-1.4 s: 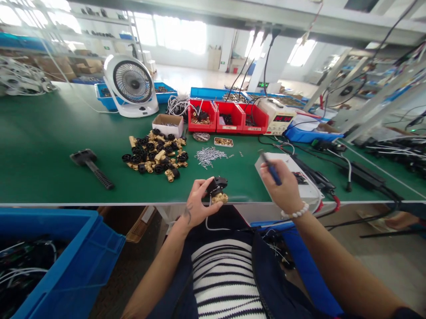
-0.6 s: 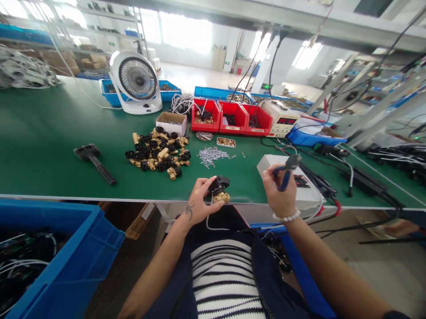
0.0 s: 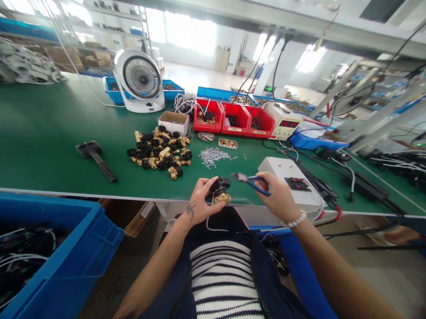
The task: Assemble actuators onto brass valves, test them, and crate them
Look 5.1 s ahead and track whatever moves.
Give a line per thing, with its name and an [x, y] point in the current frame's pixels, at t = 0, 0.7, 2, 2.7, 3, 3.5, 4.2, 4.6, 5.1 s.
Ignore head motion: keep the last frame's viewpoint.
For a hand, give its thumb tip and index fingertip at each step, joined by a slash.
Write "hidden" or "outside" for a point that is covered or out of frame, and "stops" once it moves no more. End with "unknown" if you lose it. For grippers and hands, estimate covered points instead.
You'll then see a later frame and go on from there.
blue-handled cutting pliers: [252, 182] [247, 183] [240, 192] [241, 193] [243, 188] [246, 185] [245, 187] [253, 181] [250, 186]
left hand: [223, 202]/[219, 177] [224, 202]/[220, 177] [225, 202]/[220, 177] [225, 202]/[220, 177] [225, 201]/[219, 177] [226, 202]/[220, 178] [226, 202]/[221, 178] [226, 200]/[217, 190] [228, 199]/[220, 191]
right hand: [255, 184]/[253, 181] [255, 183]/[251, 180] [253, 186]/[249, 184] [255, 187]/[250, 185] [255, 185]/[251, 183] [255, 184]/[251, 180] [252, 187]/[250, 184] [242, 190]/[247, 187] [250, 187]/[245, 183]

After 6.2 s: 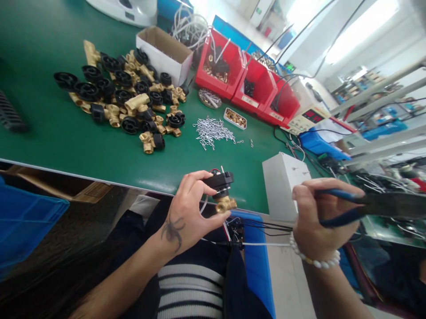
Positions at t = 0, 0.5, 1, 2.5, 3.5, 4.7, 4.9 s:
black actuator with brass valve: [220, 188] [219, 188] [221, 187] [219, 185] [219, 185] [266, 200] [276, 205]
blue-handled cutting pliers: [356, 204] [243, 199] [326, 196] [240, 195] [239, 195] hidden hidden
left hand: [224, 207]/[214, 195] [221, 207]/[213, 195] [221, 207]/[213, 195] [219, 206]/[210, 193] [220, 206]/[211, 193] [255, 207]/[260, 206] [264, 212]/[269, 215]
right hand: [281, 187]/[283, 184] [260, 194]/[252, 192] [274, 187]/[271, 183] [258, 194]/[248, 190] [261, 193]/[248, 189] [273, 205]/[267, 176] [282, 210]/[282, 187]

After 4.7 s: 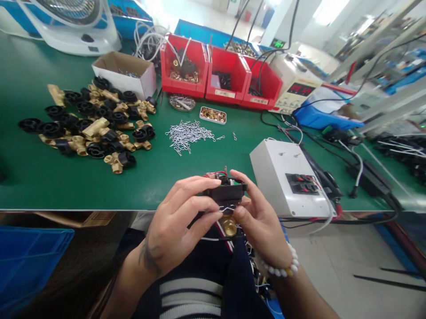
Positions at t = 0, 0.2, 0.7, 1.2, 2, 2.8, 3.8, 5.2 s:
black actuator with brass valve: [228, 199] [236, 204] [237, 212] [225, 219] [232, 243] [239, 242] [227, 229] [215, 223]
left hand: [217, 209]/[218, 209] [226, 213]/[227, 217] [226, 200]/[223, 184] [223, 198]/[223, 192] [207, 209]/[228, 203] [261, 279]/[226, 209] [215, 209]/[230, 204] [191, 198]/[228, 211]
right hand: [233, 205]/[231, 172] [242, 209]/[242, 182] [240, 220]/[240, 187] [279, 152]/[278, 149] [278, 151]/[279, 150] [279, 149]/[280, 154] [281, 147]/[280, 154] [284, 141]/[281, 154]

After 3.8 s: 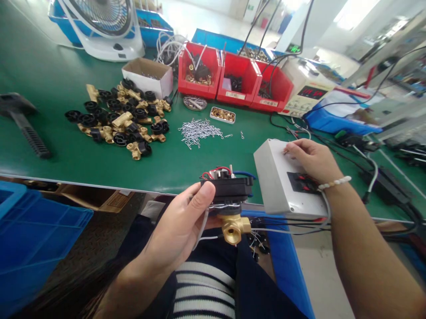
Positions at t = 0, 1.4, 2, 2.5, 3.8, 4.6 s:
black actuator with brass valve: [228, 199] [219, 197] [213, 200] [191, 198] [178, 200] [179, 201]
left hand: [219, 179]/[232, 183] [199, 179]/[230, 185] [195, 177]/[228, 189] [193, 179]/[216, 184] [184, 187]/[211, 187] [183, 186]/[210, 190]
right hand: [286, 145]/[285, 152] [288, 138]/[286, 152] [290, 137]/[284, 150] [286, 138]/[284, 151] [279, 147]/[286, 150] [284, 151]/[283, 149]

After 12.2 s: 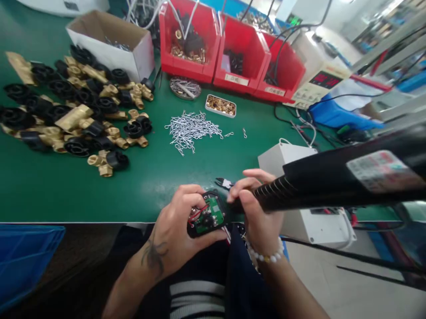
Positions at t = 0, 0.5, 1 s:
black actuator with brass valve: [206, 215] [217, 220] [220, 220]
black electric screwdriver: [339, 177] [288, 123] [275, 118]
left hand: [223, 225]/[206, 207] [226, 224]/[218, 212] [228, 225]/[221, 213]
right hand: [242, 188]/[251, 173] [250, 139]/[256, 159] [238, 137]/[247, 157]

